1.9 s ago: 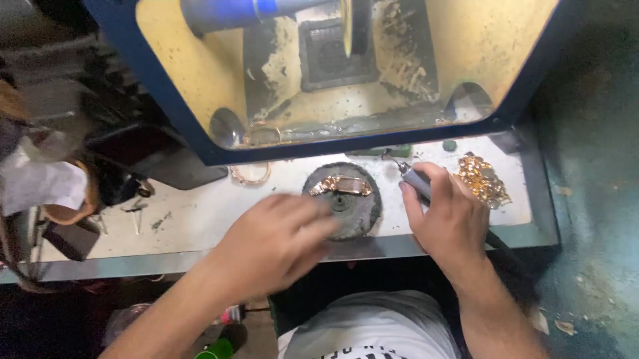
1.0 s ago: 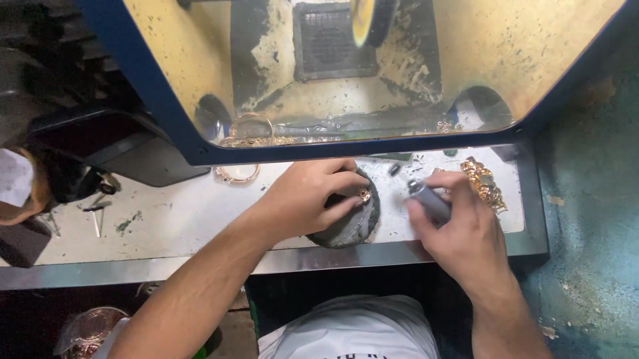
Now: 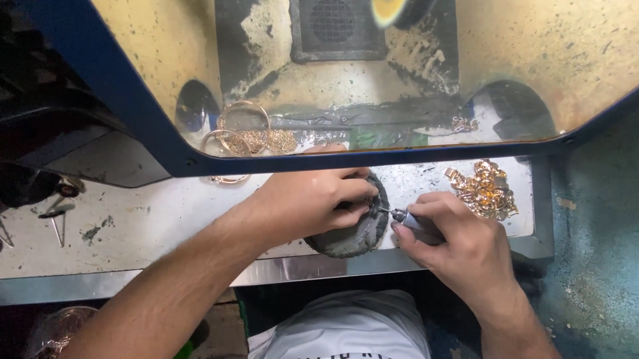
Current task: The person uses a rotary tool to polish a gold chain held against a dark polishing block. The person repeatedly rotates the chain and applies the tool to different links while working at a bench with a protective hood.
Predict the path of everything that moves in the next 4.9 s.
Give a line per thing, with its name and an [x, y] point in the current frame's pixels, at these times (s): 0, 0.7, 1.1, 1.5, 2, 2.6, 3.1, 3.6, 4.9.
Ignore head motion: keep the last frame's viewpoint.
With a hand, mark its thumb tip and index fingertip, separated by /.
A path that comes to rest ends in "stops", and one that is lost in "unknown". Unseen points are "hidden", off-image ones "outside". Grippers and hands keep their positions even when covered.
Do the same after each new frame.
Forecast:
gray rotary tool: [421, 225] [420, 223] [422, 224] [418, 224] [419, 222] [413, 196] [394, 183] [393, 186] [429, 215]
left hand: [363, 207]/[371, 195] [361, 198]/[349, 201] [360, 197]/[350, 203] [360, 198]/[352, 204] [360, 205]/[359, 203] [364, 196]/[354, 194] [355, 197]/[364, 188] [355, 199]/[356, 195] [354, 199]/[371, 181]
right hand: [397, 227]/[417, 212] [403, 223]/[417, 207] [402, 227]/[419, 208] [402, 226]/[415, 208] [403, 223]/[416, 205] [384, 209]/[394, 170] [373, 196]/[399, 181] [377, 198]/[397, 167] [408, 213]/[427, 198]

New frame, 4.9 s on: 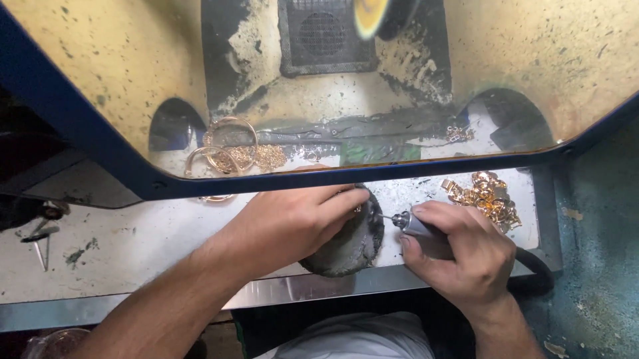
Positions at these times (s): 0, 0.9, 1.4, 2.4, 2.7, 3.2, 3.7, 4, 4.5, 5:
gray rotary tool: [423, 230] [416, 229] [412, 229] [412, 225] [416, 226] [413, 223] [411, 229] [415, 228] [413, 224] [452, 247]
gold chain bracelet with plate: [357, 209] [361, 217] [356, 216] [354, 215] [353, 212] [354, 213] [356, 213] [356, 214] [356, 213] [355, 243]
left hand: [344, 215]/[361, 196] [357, 215]/[362, 205] [340, 210]/[330, 220] [347, 213]/[352, 207] [348, 214]/[350, 205] [347, 216]/[351, 205] [347, 214]/[346, 210] [350, 217]/[348, 210] [348, 218]/[350, 208] [364, 270]/[382, 222]
right hand: [402, 229]/[421, 212] [399, 234]/[413, 213] [396, 240]/[408, 215] [394, 235]/[409, 211] [401, 235]/[414, 212] [395, 232]/[411, 208] [395, 241]/[409, 216] [395, 238]/[409, 214] [396, 229]/[413, 210] [404, 266]/[440, 211]

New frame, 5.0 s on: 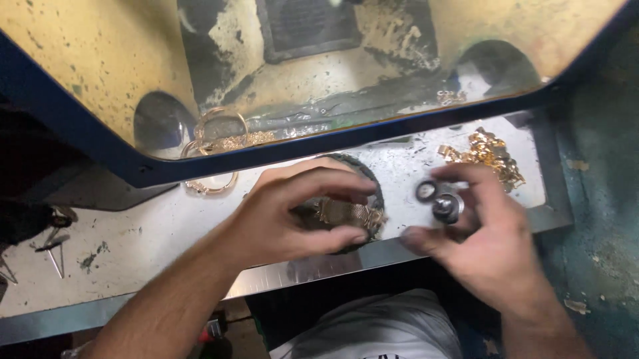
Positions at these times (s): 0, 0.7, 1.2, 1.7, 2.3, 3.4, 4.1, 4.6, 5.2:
gray rotary tool: [451, 211] [431, 204] [411, 218] [451, 199] [425, 219] [430, 218] [424, 215] [411, 196] [422, 164]
gold chain bracelet with plate: [349, 213] [359, 223] [354, 209] [379, 210] [360, 206] [352, 222] [350, 220] [357, 204] [364, 210]
left hand: [362, 239]/[373, 190] [357, 231]/[387, 194] [360, 219]/[361, 212] [345, 211]/[371, 205] [363, 229]/[374, 207] [363, 250]/[384, 188] [361, 248]/[369, 208] [353, 209]/[330, 214] [354, 210]/[356, 205]
right hand: [407, 236]/[436, 177] [398, 217]/[405, 190] [369, 239]/[395, 187] [423, 211]/[427, 182] [382, 218]/[404, 193] [380, 223]/[407, 184] [381, 226]/[407, 184] [392, 207]/[418, 178] [401, 169]/[423, 148]

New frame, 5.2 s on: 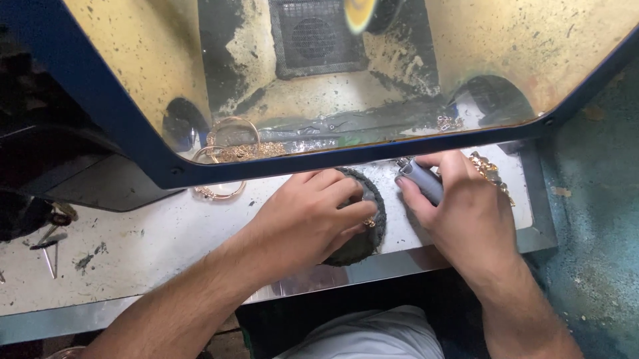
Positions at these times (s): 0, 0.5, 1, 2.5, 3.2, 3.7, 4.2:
gray rotary tool: [423, 181] [434, 213] [413, 230] [411, 225] [411, 230] [439, 212] [400, 201]
gold chain bracelet with plate: [369, 221] [368, 222] [365, 219] [364, 217] [364, 220] [361, 217] [361, 206]
left hand: [359, 221]/[363, 216] [359, 215]/[352, 220] [351, 214]/[339, 220] [354, 216]/[357, 215] [353, 216]/[348, 215] [357, 221]/[347, 215] [354, 207]/[340, 211]
right hand: [404, 184]/[425, 166] [419, 218]/[433, 196] [397, 232]/[408, 212] [395, 230]/[406, 209] [394, 235]/[406, 213] [400, 221]/[418, 183] [368, 221]/[380, 167]

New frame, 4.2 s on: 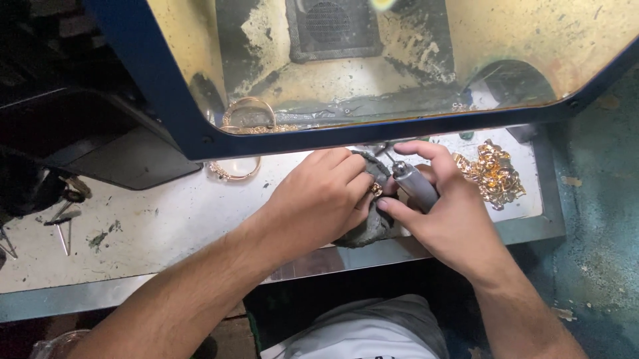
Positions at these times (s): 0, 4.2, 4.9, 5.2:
gray rotary tool: [414, 185] [522, 176] [485, 188] [481, 178]
gold chain bracelet with plate: [375, 189] [393, 170] [410, 187] [411, 191]
left hand: [369, 190]/[355, 195] [323, 353]/[346, 312] [409, 191]/[410, 181] [407, 194]/[418, 186]
right hand: [382, 205]/[395, 151] [503, 185]/[527, 157] [476, 203]/[491, 175] [437, 203]/[489, 157]

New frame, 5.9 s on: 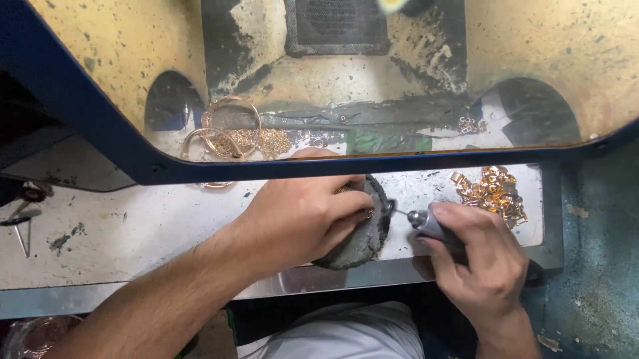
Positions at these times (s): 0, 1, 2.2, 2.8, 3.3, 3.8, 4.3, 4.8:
gray rotary tool: [433, 226] [420, 225] [398, 187] [436, 200] [434, 223] [416, 229] stops
gold chain bracelet with plate: [368, 212] [366, 213] [360, 200] [362, 208] [365, 211] [361, 216] [361, 220] [366, 217]
left hand: [361, 209]/[364, 206] [363, 216]/[361, 209] [353, 209]/[367, 192] [346, 204]/[336, 219] [354, 211]/[364, 202] [357, 209]/[361, 205] [357, 211]/[361, 203] [358, 211]/[367, 208]
right hand: [425, 235]/[439, 213] [407, 231]/[422, 210] [376, 207]/[407, 190] [416, 201]/[443, 181] [415, 229]/[439, 208] [394, 238]/[413, 212] [394, 236]/[410, 212] [396, 235]/[416, 211]

